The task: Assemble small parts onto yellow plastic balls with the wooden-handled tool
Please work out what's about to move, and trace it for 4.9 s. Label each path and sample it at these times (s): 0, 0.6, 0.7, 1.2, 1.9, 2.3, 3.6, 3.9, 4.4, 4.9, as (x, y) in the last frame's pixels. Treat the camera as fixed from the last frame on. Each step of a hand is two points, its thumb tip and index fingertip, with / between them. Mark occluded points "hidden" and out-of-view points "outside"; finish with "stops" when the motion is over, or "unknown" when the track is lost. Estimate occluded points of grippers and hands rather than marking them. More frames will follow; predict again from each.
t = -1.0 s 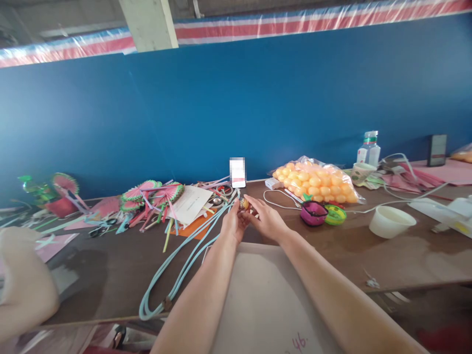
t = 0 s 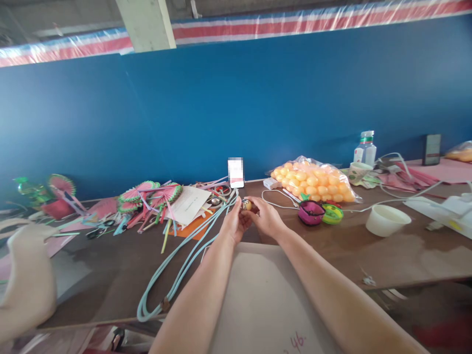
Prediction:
left hand: (240, 197)/(249, 204) (242, 198)/(248, 204) (241, 198)/(248, 205) (242, 199)/(249, 204) (243, 199)/(251, 203) (243, 199)/(250, 204) (246, 204)/(251, 210) stops

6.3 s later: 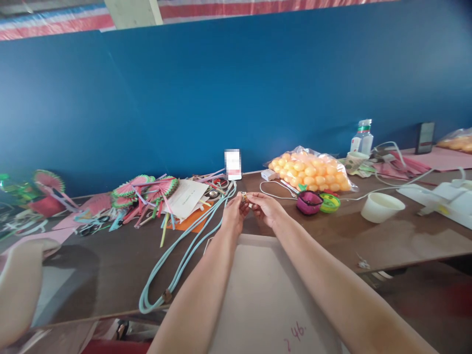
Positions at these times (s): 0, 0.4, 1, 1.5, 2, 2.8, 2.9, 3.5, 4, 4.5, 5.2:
wooden-handled hammer: hidden hidden hidden hidden hidden hidden hidden hidden (266, 214) (268, 213) (275, 201)
right hand: (246, 197)/(248, 197) (247, 197)/(249, 197) (248, 198)/(249, 197) (247, 198)/(251, 198) (246, 198)/(251, 199) (248, 196)/(252, 195) (248, 194)/(251, 195) (244, 195)/(248, 196) (262, 211)/(266, 205) (268, 213)/(267, 210) (273, 201)/(271, 195)

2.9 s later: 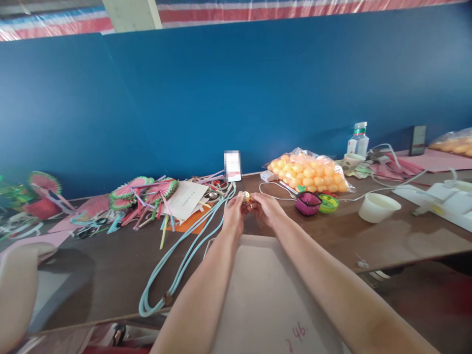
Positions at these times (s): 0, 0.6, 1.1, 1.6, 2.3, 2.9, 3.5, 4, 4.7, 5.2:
yellow plastic ball with metal fitting: (246, 197) (245, 197) (243, 200) (244, 201) (241, 200) (233, 200) stops
wooden-handled hammer: hidden hidden (267, 215) (268, 214) (274, 202) stops
left hand: (243, 191)/(246, 196) (244, 191)/(245, 196) (237, 196)/(241, 197) (240, 195)/(243, 198) (236, 194)/(240, 198) (228, 197)/(231, 198) stops
right hand: (249, 195)/(252, 196) (245, 196)/(248, 197) (262, 212)/(266, 206) (268, 214)/(267, 211) (273, 202)/(271, 196) (273, 201)/(271, 192) (273, 201)/(269, 195) stops

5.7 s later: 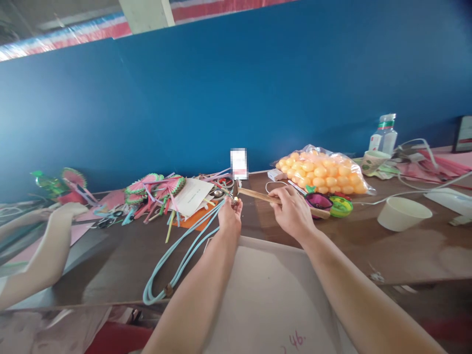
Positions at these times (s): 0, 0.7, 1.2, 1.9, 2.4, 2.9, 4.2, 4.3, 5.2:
yellow plastic ball with metal fitting: (235, 200) (235, 199) (234, 197) (236, 198) (235, 198) (236, 198) (247, 199) (248, 199) (263, 191)
wooden-handled hammer: (276, 201) (276, 200) (273, 198) (273, 201) (272, 200) (273, 201) (274, 217) (274, 217) (281, 220)
left hand: (227, 197)/(231, 198) (226, 197)/(231, 197) (225, 198)/(232, 197) (225, 197)/(234, 197) (226, 196)/(233, 199) (226, 197)/(233, 199) (238, 196)/(247, 198) (241, 196)/(249, 198) (250, 194)/(257, 198)
right hand: (276, 203)/(271, 197) (276, 202)/(271, 197) (275, 199)/(271, 194) (273, 201)/(267, 197) (274, 201)/(268, 196) (274, 202)/(268, 197) (273, 214)/(271, 212) (270, 210)/(267, 208) (263, 197)/(261, 188)

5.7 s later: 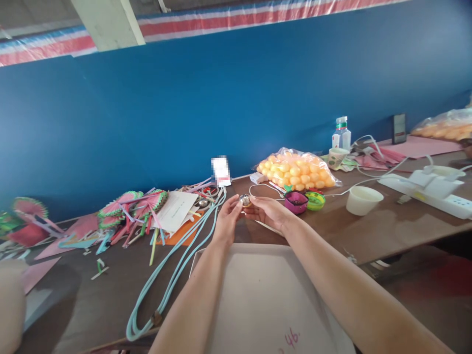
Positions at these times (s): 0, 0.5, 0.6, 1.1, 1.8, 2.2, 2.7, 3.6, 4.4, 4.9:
yellow plastic ball with metal fitting: (245, 201) (245, 203) (245, 202) (241, 202) (239, 203) (239, 204) (239, 204) (240, 209) stops
left hand: (241, 202)/(238, 197) (243, 202)/(241, 198) (242, 201)/(241, 197) (236, 201)/(241, 203) (233, 200)/(240, 200) (233, 201)/(240, 201) (234, 201)/(240, 203) (238, 204)/(238, 207) stops
right hand: (249, 197)/(245, 200) (245, 200)/(243, 203) (245, 201)/(244, 201) (242, 208)/(241, 196) (240, 208)/(240, 198) (239, 206)/(240, 199) (241, 205)/(240, 200) (294, 198)/(295, 200) (296, 201)/(297, 202) (287, 187)/(287, 189)

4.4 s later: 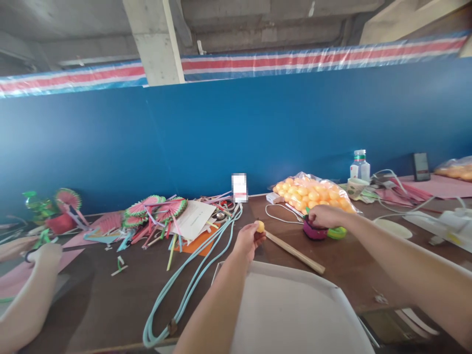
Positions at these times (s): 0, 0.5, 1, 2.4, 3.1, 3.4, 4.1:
left hand: (258, 220)/(259, 225) (258, 221)/(257, 223) (262, 220)/(256, 219) (251, 213)/(251, 220) stops
right hand: (317, 226)/(317, 227) (308, 210)/(308, 212) (252, 213)/(254, 212) (254, 222)/(256, 222) stops

